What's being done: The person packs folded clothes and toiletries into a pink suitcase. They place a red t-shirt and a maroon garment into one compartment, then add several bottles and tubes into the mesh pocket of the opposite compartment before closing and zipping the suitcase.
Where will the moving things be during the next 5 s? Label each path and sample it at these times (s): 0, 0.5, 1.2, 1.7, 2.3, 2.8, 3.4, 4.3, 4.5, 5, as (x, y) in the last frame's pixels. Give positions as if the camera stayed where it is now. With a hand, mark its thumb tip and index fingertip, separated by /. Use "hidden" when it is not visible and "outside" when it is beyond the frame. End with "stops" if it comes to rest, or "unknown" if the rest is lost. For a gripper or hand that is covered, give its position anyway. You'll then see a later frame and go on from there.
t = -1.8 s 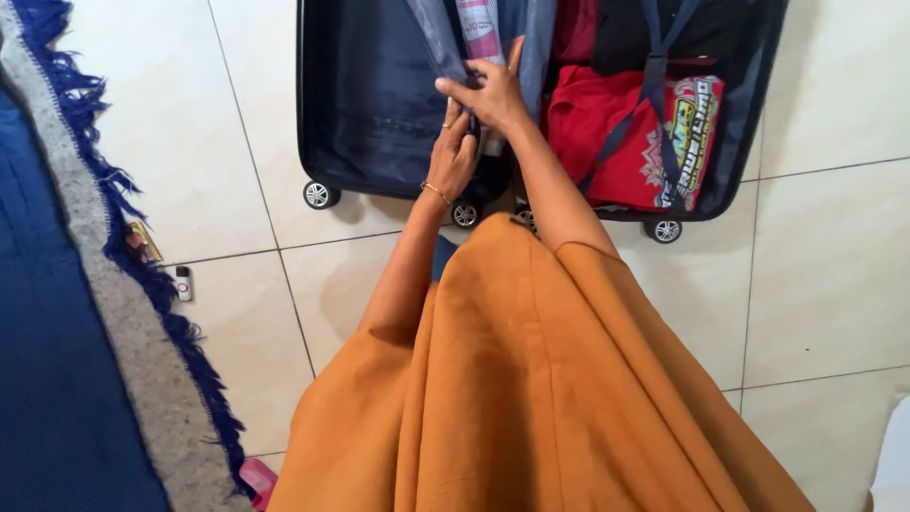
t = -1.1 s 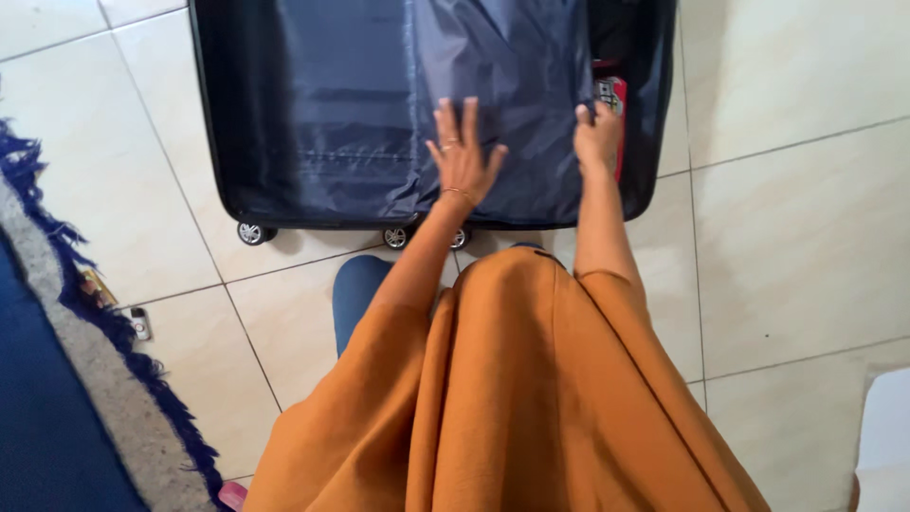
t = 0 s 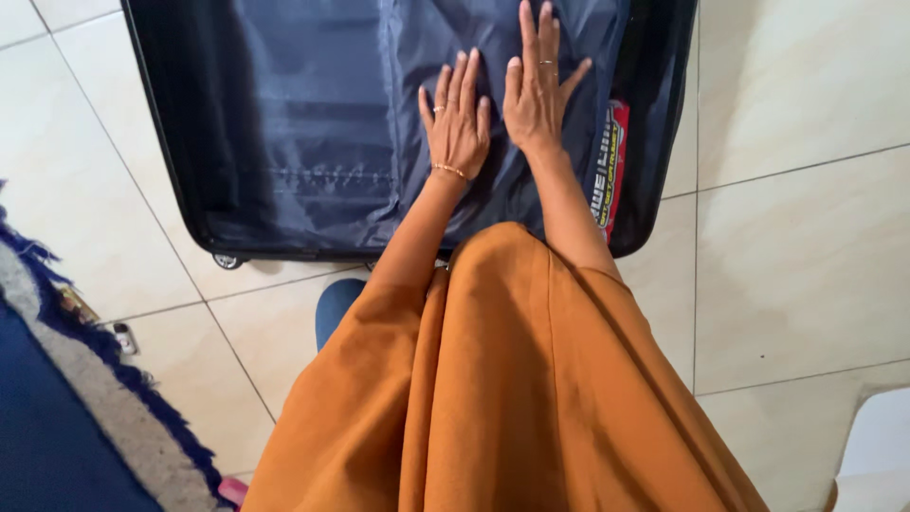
pink wheeled suitcase: (419, 114) (419, 114) (419, 114) (419, 114) (419, 114) (419, 114) (433, 107) (429, 106) (478, 111) (498, 109)
left hand: (488, 96)/(474, 52) (509, 82)/(483, 30) (491, 215)/(474, 165) (486, 160)/(453, 117) (539, 117)/(494, 68) (459, 148)/(437, 112) (310, 191)/(252, 218) (342, 191)/(272, 196) (445, 173)/(408, 150) (483, 200)/(512, 178)
right hand: (518, 57)/(530, 9) (518, 54)/(536, 10) (557, 171)/(590, 154) (589, 156)/(591, 158) (605, 116)/(616, 112) (481, 128)/(484, 90) (433, 132)/(432, 91) (434, 112)/(433, 90) (484, 84)/(448, 79) (613, 91)/(590, 89)

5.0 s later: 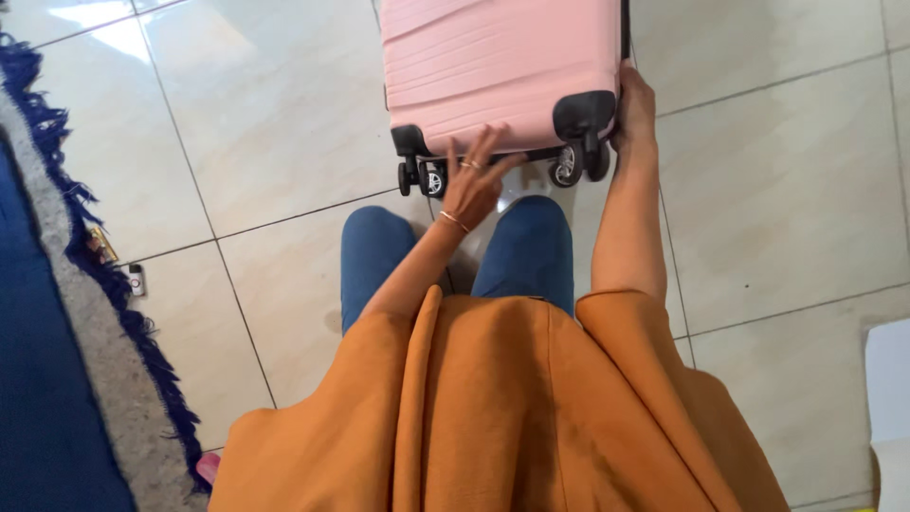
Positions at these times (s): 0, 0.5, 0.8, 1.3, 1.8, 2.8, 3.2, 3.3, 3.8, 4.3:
pink wheeled suitcase: (505, 74) (501, 91) (480, 102) (411, 89) (426, 72) (399, 54) (421, 46) (425, 60) (420, 58) (432, 36)
left hand: (490, 173)/(520, 149) (484, 179)/(521, 151) (467, 175)/(482, 138) (432, 124)/(438, 72) (414, 144)/(424, 102) (510, 122)/(489, 59) (528, 141)/(511, 83) (528, 96)/(512, 38) (536, 32)/outside (572, 17)/outside
right hand: (627, 58)/(603, 59) (628, 98)/(615, 98) (591, 126)/(579, 121) (516, 129)/(515, 120) (597, 17)/(612, 15) (566, 47)/(560, 17) outside outside (582, 14)/(573, 1) (583, 3)/outside

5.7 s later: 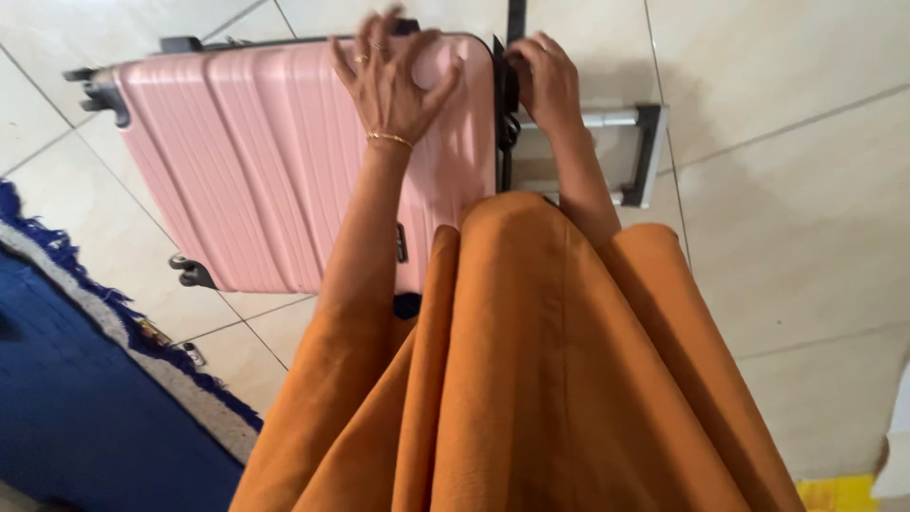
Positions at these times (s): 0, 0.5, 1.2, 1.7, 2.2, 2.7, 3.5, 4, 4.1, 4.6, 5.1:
pink wheeled suitcase: (313, 164) (302, 148) (323, 171) (325, 183) (330, 183) (337, 188) (351, 167) (358, 164) (355, 164) (355, 168) (345, 165)
left hand: (461, 66)/(435, 34) (480, 102)/(450, 26) (453, 257)/(469, 187) (449, 252)/(466, 187) (447, 240)/(464, 176) (441, 249)/(431, 216) (433, 189)/(429, 177) (433, 167)/(433, 163) (433, 170)/(435, 166) (427, 181)/(436, 170) (425, 180)/(433, 173)
right hand: (516, 57)/(511, 53) (511, 61)/(507, 59) (511, 120)/(507, 118) (504, 188)/(501, 185) (498, 215)/(495, 210) (500, 198)/(496, 201) (523, 132)/(519, 124) (525, 133)/(511, 131) (522, 135)/(510, 138) (516, 147)/(504, 144) (514, 148)/(504, 155)

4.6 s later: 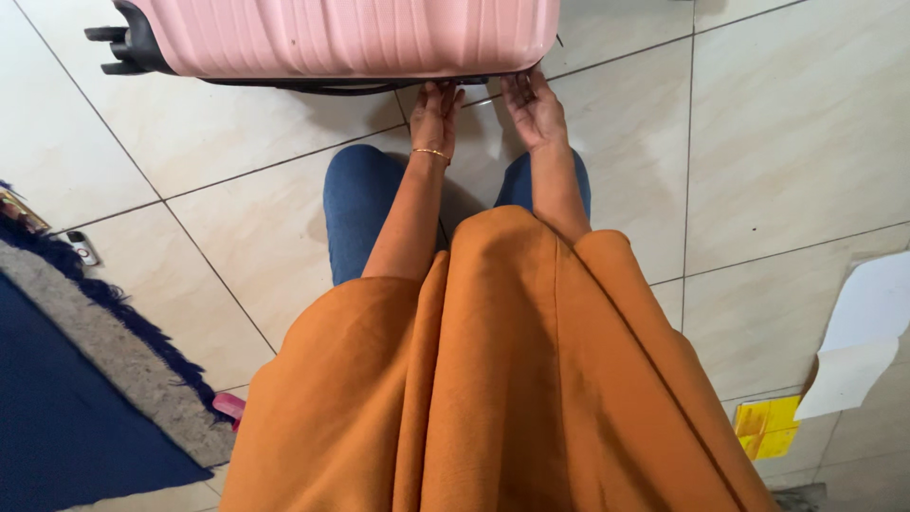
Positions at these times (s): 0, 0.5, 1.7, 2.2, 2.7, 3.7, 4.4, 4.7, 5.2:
pink wheeled suitcase: (348, 37) (338, 30) (324, 13) (327, 9) (333, 29) (379, 32) (416, 5) outside outside
left hand: (430, 77)/(440, 68) (425, 77)/(433, 73) (454, 76)/(439, 80) (453, 76)/(438, 81) (459, 85)/(447, 83) (486, 22)/outside (283, 4)/(251, 1) (297, 18)/(258, 23) (463, 73)/(425, 57)
right hand: (537, 64)/(524, 57) (537, 64)/(523, 69) (548, 60)/(542, 53) (559, 47)/(555, 41) (529, 109)/(522, 99) (628, 15)/(621, 8) (458, 38)/outside (443, 22)/outside outside

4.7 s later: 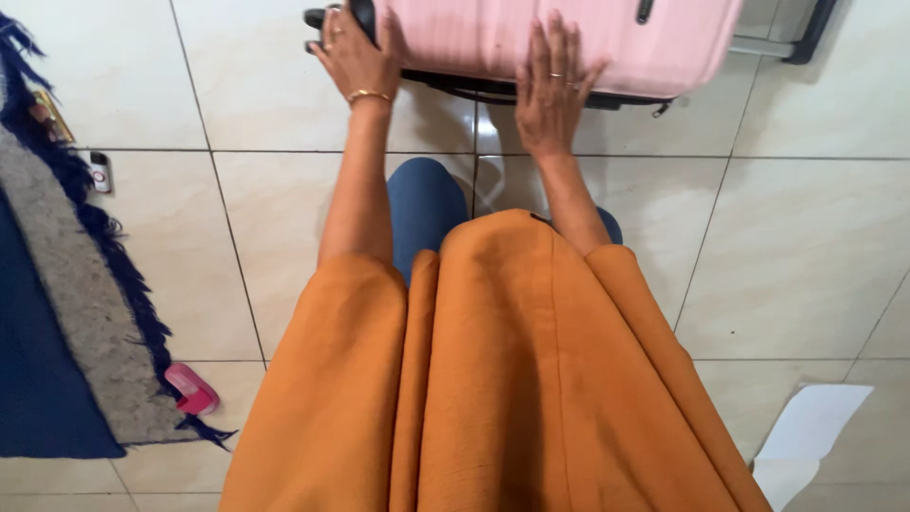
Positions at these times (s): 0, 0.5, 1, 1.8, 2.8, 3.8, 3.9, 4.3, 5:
pink wheeled suitcase: (533, 40) (608, 16) (598, 32) (627, 49) outside (663, 15) (664, 16) (655, 24) (655, 45)
left hand: (385, 13)/(341, 3) (519, 114)/(486, 89) (471, 72)/(462, 45) (450, 76)/(446, 56) outside (479, 19)/(480, 12) (483, 14)/(483, 9) (477, 35)/(478, 36) (486, 92)/(484, 87)
right hand: (520, 66)/(540, 21) (551, 25)/outside (486, 60)/outside (561, 90)/(582, 38) (551, 50)/outside outside (523, 2)/outside (528, 23)/outside (524, 23)/outside

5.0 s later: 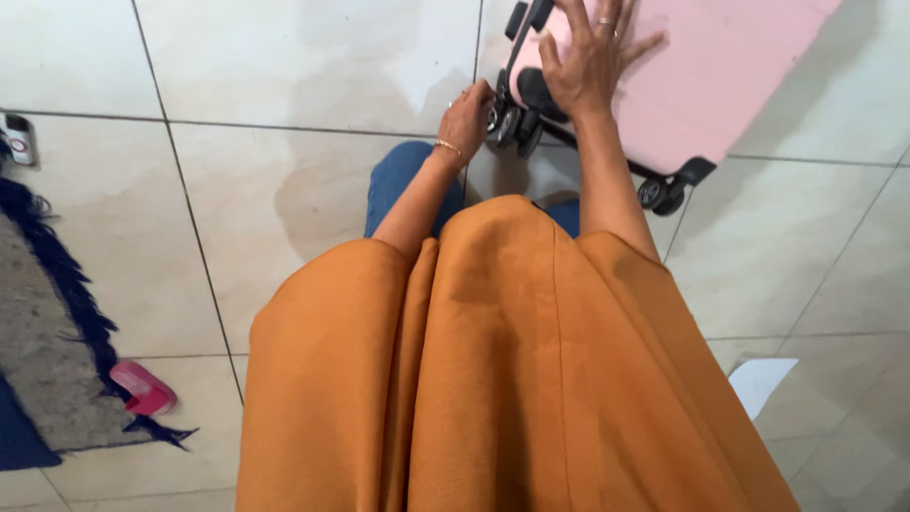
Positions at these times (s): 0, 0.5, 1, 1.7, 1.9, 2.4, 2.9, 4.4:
pink wheeled suitcase: (668, 74) (651, 81) (634, 98) (622, 109) (619, 105) (606, 110) (599, 112) (595, 114)
left hand: (491, 98)/(490, 93) (492, 80)/(491, 77) (492, 89)/(492, 82) (488, 95)/(489, 86) (487, 96)/(489, 87) (491, 103)/(486, 99) (521, 138)/(519, 133) (505, 131)/(514, 118)
right hand: (545, 37)/outside (581, 149)/(574, 135) (551, 140)/(550, 118) (571, 145)/(569, 138) (577, 150)/(578, 140) (573, 147)/(575, 133) (565, 141)/(560, 138) (557, 146)/(558, 142)

